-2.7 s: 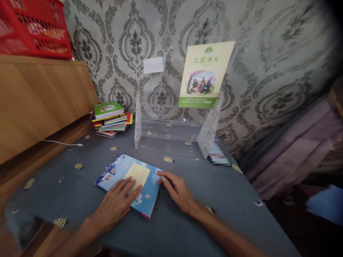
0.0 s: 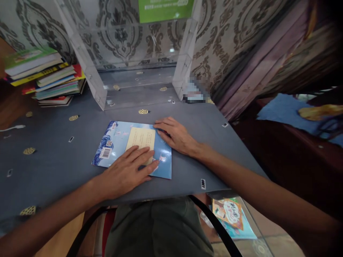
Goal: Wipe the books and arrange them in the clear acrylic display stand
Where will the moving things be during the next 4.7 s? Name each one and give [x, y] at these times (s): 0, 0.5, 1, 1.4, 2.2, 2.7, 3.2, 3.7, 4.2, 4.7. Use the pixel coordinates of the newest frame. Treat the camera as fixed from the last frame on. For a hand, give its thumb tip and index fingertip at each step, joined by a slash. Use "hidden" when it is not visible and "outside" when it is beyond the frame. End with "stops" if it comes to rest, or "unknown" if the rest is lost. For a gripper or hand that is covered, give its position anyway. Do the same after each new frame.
blue fairy tale book: [135, 148] [135, 148] [135, 148] [135, 148] [135, 148] [134, 133] [123, 113] [140, 135] [143, 140] [143, 140]
left hand: [149, 176]/[156, 163] [148, 172]/[158, 169] [148, 173]/[157, 169] [134, 153]/[140, 140] [140, 178]/[141, 152] [118, 143]/[120, 148] [75, 102]/[93, 125] [114, 121]/[121, 130] [112, 120]/[115, 124] [120, 122]/[126, 118]
right hand: [157, 131]/[151, 129] [172, 177]/[161, 175] [170, 134]/[162, 132] [170, 135]/[162, 131] [170, 137]/[162, 131] [176, 133]/[165, 129] [148, 126]/[145, 124] [158, 135]/[158, 137] [161, 129]/[167, 135] [140, 122]/[135, 118]

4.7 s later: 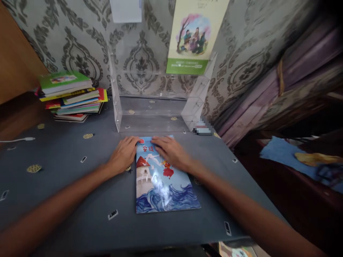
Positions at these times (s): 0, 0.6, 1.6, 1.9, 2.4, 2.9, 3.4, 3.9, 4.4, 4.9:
blue fairy tale book: [162, 170] [162, 170] [162, 170] [162, 170] [162, 170] [162, 170] [162, 170] [161, 180] [158, 171] [162, 169]
left hand: [135, 146]/[141, 143] [150, 169]/[150, 152] [188, 239]/[190, 222] [174, 200]/[182, 196] [145, 161]/[145, 148] [145, 160]/[146, 149] [143, 159]/[147, 150] [164, 160]/[164, 152] [148, 152]/[142, 137] [141, 137]/[140, 139]
right hand: [155, 148]/[149, 143] [167, 144]/[159, 140] [173, 176]/[162, 166] [176, 177]/[166, 166] [181, 172]/[173, 162] [189, 153]/[183, 149] [189, 154]/[185, 151] [179, 153]/[170, 146] [177, 161]/[169, 144] [178, 152]/[171, 147]

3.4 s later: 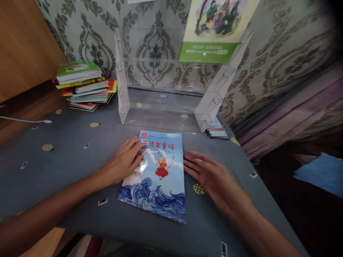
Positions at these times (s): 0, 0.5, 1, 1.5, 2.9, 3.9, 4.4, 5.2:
blue fairy tale book: [157, 171] [152, 179] [153, 169] [158, 168] [165, 169] stops
left hand: [141, 154]/[147, 146] [160, 159]/[162, 150] [147, 148]/[143, 131] [141, 131]/[142, 134] [144, 150]/[145, 146] [177, 199]/[197, 208] [127, 200]/[147, 209] [126, 204]/[145, 212]
right hand: [191, 157]/[188, 153] [176, 154]/[169, 145] [174, 162]/[171, 143] [178, 153]/[172, 146] [182, 140]/[174, 131] [180, 140]/[173, 131] [176, 143]/[172, 132] [166, 209]/[164, 177]

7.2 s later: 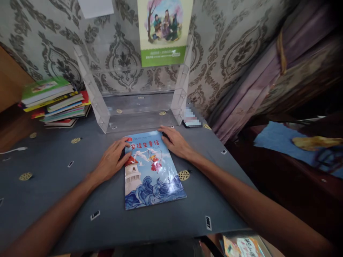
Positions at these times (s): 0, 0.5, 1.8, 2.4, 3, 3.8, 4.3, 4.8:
blue fairy tale book: [150, 166] [150, 166] [150, 166] [148, 168] [150, 169] [145, 169] [130, 172] [131, 172]
left hand: [130, 152]/[130, 149] [130, 152]/[131, 148] [157, 208]/[164, 194] [157, 206]/[168, 195] [154, 204]/[168, 193] [170, 220]/[170, 207] [165, 159]/[159, 154] [164, 153]/[157, 154]
right hand: [162, 138]/[155, 131] [163, 138]/[156, 134] [164, 138]/[158, 134] [166, 139]/[160, 133] [180, 159]/[171, 155] [171, 142]/[163, 131] [173, 145]/[164, 136] [180, 140]/[172, 131]

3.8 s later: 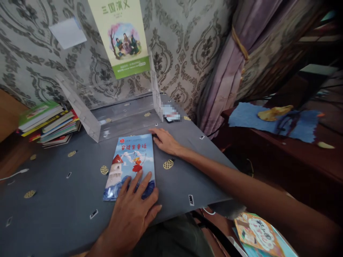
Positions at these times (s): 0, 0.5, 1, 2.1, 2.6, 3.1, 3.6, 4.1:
blue fairy tale book: [132, 164] [121, 171] [122, 170] [117, 167] [117, 167] [117, 167] [117, 167] [120, 169]
left hand: [156, 202]/[156, 193] [150, 154]/[145, 151] [149, 149]/[144, 151] [126, 176]/[127, 164] [126, 198]/[129, 185] [122, 200]/[128, 190] [108, 153]/[106, 145] [105, 152]/[103, 150]
right hand: [155, 138]/[147, 130] [156, 140]/[147, 134] [160, 134]/[152, 128] [142, 140]/[139, 141] [143, 144]/[136, 139] [131, 194]/[124, 197] [128, 164]/[128, 151] [127, 162]/[128, 147]

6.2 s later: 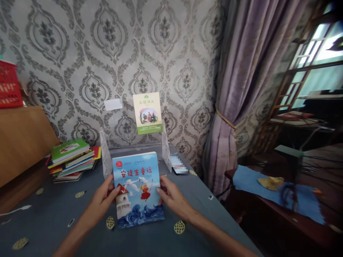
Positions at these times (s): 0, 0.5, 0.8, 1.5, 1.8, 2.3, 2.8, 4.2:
blue fairy tale book: [138, 190] [143, 151] [145, 133] [148, 108] [148, 112] stops

